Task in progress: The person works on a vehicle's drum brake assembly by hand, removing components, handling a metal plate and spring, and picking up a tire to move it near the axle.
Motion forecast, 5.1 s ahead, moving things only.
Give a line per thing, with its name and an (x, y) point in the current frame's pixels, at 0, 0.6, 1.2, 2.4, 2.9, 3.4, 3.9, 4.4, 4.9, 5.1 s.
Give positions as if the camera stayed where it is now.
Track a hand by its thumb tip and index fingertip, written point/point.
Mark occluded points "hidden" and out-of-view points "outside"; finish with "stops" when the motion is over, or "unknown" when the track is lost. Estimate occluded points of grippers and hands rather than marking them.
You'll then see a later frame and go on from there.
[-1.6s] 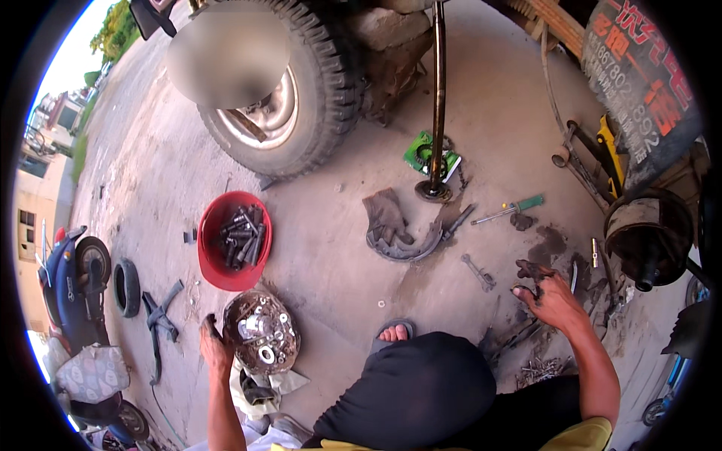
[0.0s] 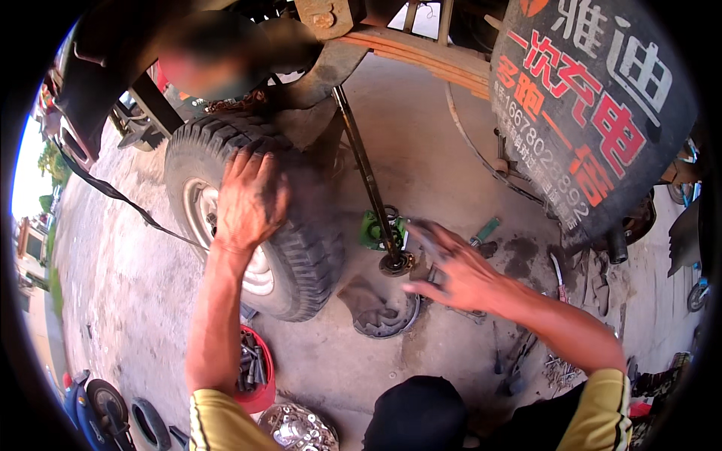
tire on white rim: (255, 220) (252, 222) (257, 323) (257, 315) (246, 297) (244, 297) (222, 293) (237, 217) (237, 231) (237, 231)
left hand: (278, 177)/(275, 149) (184, 136)/(183, 121) (282, 424)/(251, 375) (103, 338)/(110, 288) (109, 293)/(113, 251) (103, 287)/(110, 250) (89, 272)/(99, 253) (325, 302)/(317, 266) (433, 263)/(432, 237) (554, 216)/(535, 171)
right hand: (407, 288)/(414, 220) (275, 241)/(292, 139) (369, 403)/(325, 299) (359, 402)/(331, 308) (343, 383)/(327, 279) (413, 361)/(388, 317) (367, 375)/(366, 310) (336, 299)/(333, 255) (483, 272)/(478, 264) (558, 252)/(551, 244)

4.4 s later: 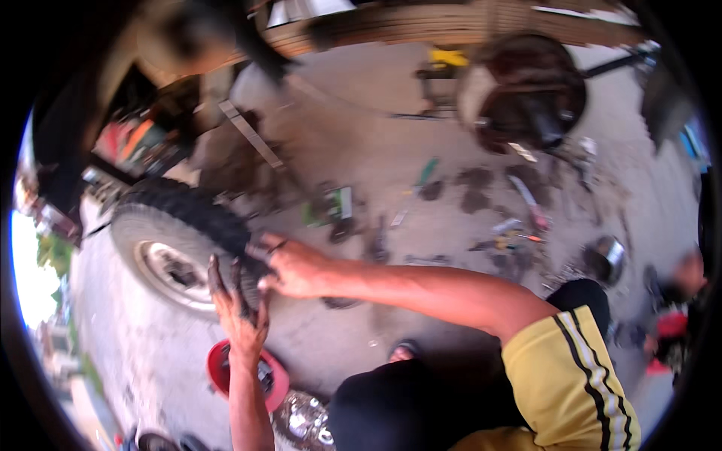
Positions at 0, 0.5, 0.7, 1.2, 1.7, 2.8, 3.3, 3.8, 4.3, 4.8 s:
left hand: (257, 292)/(234, 263) (328, 226)/(324, 202) (397, 130)/(371, 96) (419, 109)/(398, 83) (408, 111)/(395, 73) (438, 102)/(428, 81) (425, 104)/(413, 80) (433, 109)/(428, 86) (448, 113)/(422, 64) (456, 131)/(426, 93)
right hand: (263, 286)/(248, 250) (360, 218)/(358, 212) (430, 165)/(425, 160) (469, 164)/(466, 155) (477, 165)/(479, 152) (497, 172)/(491, 170) (500, 171)/(493, 168) (493, 171)/(495, 155) (524, 119)/(530, 110) (490, 120)/(497, 113)

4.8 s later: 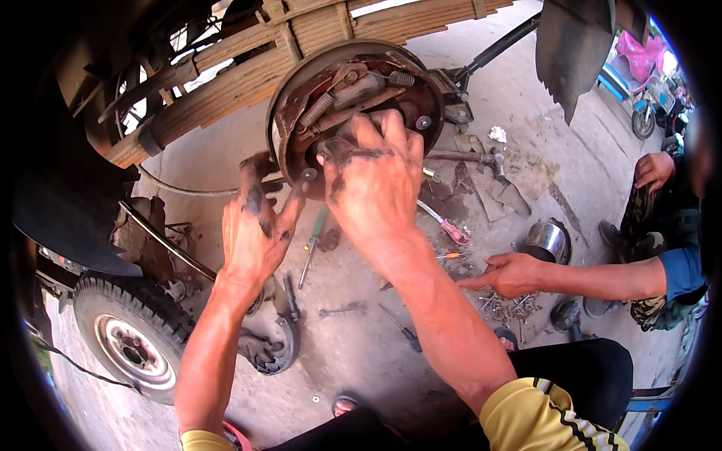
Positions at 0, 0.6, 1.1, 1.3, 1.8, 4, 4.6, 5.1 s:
left hand: (302, 187)/(267, 155) (284, 151)/(294, 147) (298, 171)/(304, 152) (299, 154)/(302, 150) (301, 154)/(305, 154) (303, 143)/(306, 147) (298, 159)/(303, 148) (294, 158)/(298, 148)
right hand: (333, 164)/(340, 153) (315, 200)/(319, 181) (312, 201)/(318, 180) (325, 197)/(318, 173) (312, 198)/(321, 176) (324, 189)/(326, 175) (316, 195)/(317, 177) (319, 187)/(323, 178)

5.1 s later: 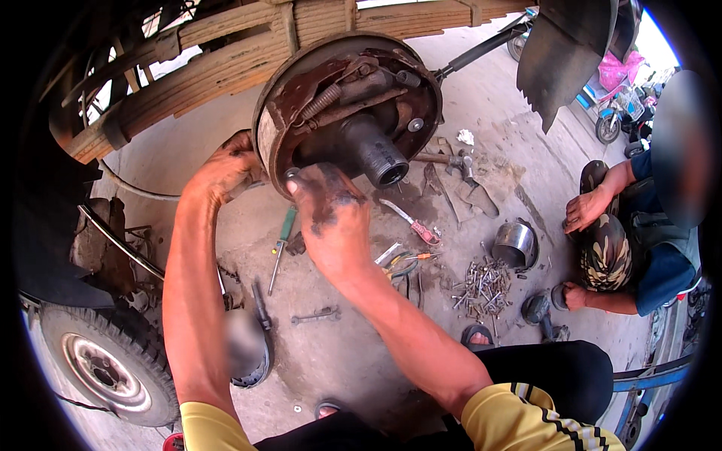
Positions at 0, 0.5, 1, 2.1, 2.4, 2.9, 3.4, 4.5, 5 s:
flat forked metal plate: (359, 107) (359, 107) (359, 107) (359, 107) (359, 107) (359, 107) (359, 107) (334, 150) (372, 245)
thin metal hold-down pin: hidden hidden hidden hidden hidden (271, 215) (301, 206) hidden hidden
curved rusty brake shoe: (270, 138) (270, 138) (270, 138) (270, 138) (270, 138) (270, 138) (249, 140) (244, 137) (249, 147)
left hand: (270, 155)/(273, 145) (271, 157)/(275, 143) (268, 156)/(270, 139) (304, 251)/(285, 242) (301, 198)/(276, 184) (286, 213)/(264, 191) (274, 202)/(250, 196) (276, 201)/(247, 193) (300, 203)/(253, 185)
right hand: (303, 188)/(308, 178) (298, 191)/(306, 173) (299, 191)/(303, 174) (292, 190)/(307, 162) (296, 187)/(307, 171) (289, 193)/(302, 175) (307, 238)/(323, 215) (307, 192)/(310, 195) (348, 266)/(346, 248)

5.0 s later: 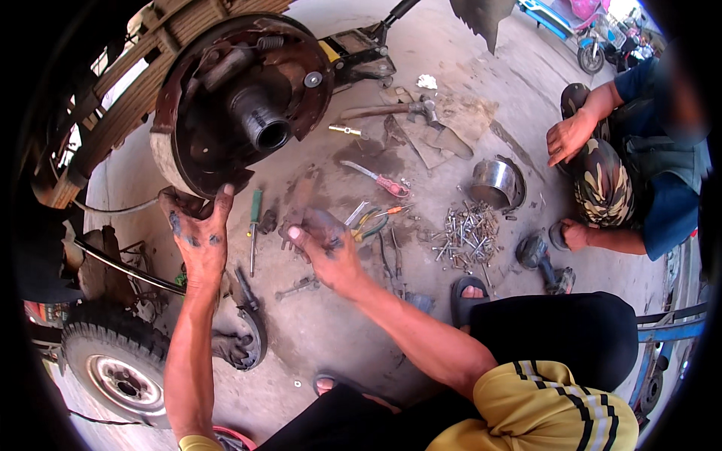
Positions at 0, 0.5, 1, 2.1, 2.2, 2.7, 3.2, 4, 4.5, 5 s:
flat forked metal plate: (299, 209) (303, 174) (278, 101) (285, 64) (280, 69) (259, 84) (264, 88) (250, 79) (264, 71) (346, 57)
curved rusty brake shoe: (167, 152) (181, 152) (181, 153) (178, 152) (176, 150) (173, 113) (181, 101) (177, 86) (173, 94) (180, 142)
left hand: (229, 185)/(194, 180) (248, 179)/(204, 162) (242, 186)/(196, 168) (239, 185)/(182, 167) (237, 185)/(179, 167) (214, 168)/(186, 140) (208, 161)/(207, 148) (210, 151)/(199, 143) (226, 177)/(209, 133) (234, 190)/(232, 143)
right hand: (294, 233)/(292, 216) (290, 195)/(288, 179) (258, 139)/(257, 134) (269, 69)/(260, 83) (267, 75)/(258, 89) (251, 93)/(248, 94) (242, 98)/(243, 104) (254, 90)/(249, 100) (258, 93)/(256, 106) (343, 73)/(340, 81)

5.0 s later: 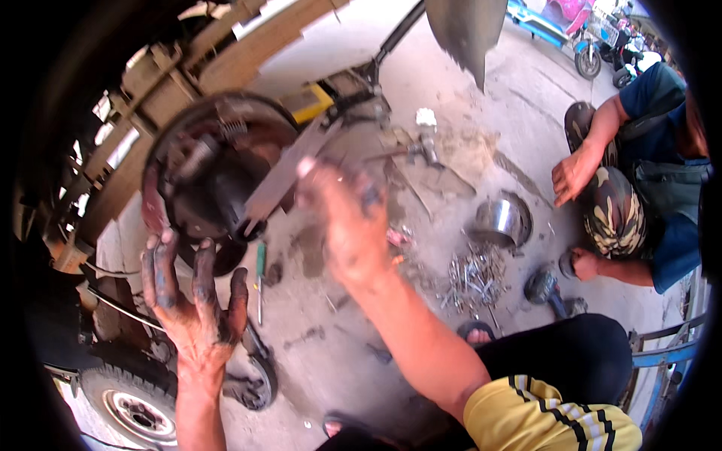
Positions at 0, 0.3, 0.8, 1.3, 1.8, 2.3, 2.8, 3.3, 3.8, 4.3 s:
flat forked metal plate: (288, 175) (378, 153) (377, 173) (323, 221) (312, 225) (313, 222) (333, 216) (321, 221) (318, 222) (345, 187)
small coil spring: hidden hidden hidden (293, 281) (270, 286) (264, 281) (266, 275) (265, 272) (269, 272) hidden
left hand: (224, 274)/(210, 245) (331, 322)/(336, 313) (352, 313)/(351, 296) (300, 293)/(283, 269) (283, 304)/(259, 277) (276, 295)/(251, 269) (277, 289)/(254, 264) (270, 285)/(256, 254) (256, 281)/(270, 252) (322, 319)/(318, 299)
right hand: (307, 161)/(308, 166) (416, 138)/(405, 144) (393, 161)/(386, 164) (344, 198)/(332, 200) (334, 211)/(317, 193) (337, 214)/(320, 194) (352, 217)/(337, 191) (343, 216)/(329, 193) (341, 211)/(325, 192) (377, 174)/(367, 177)

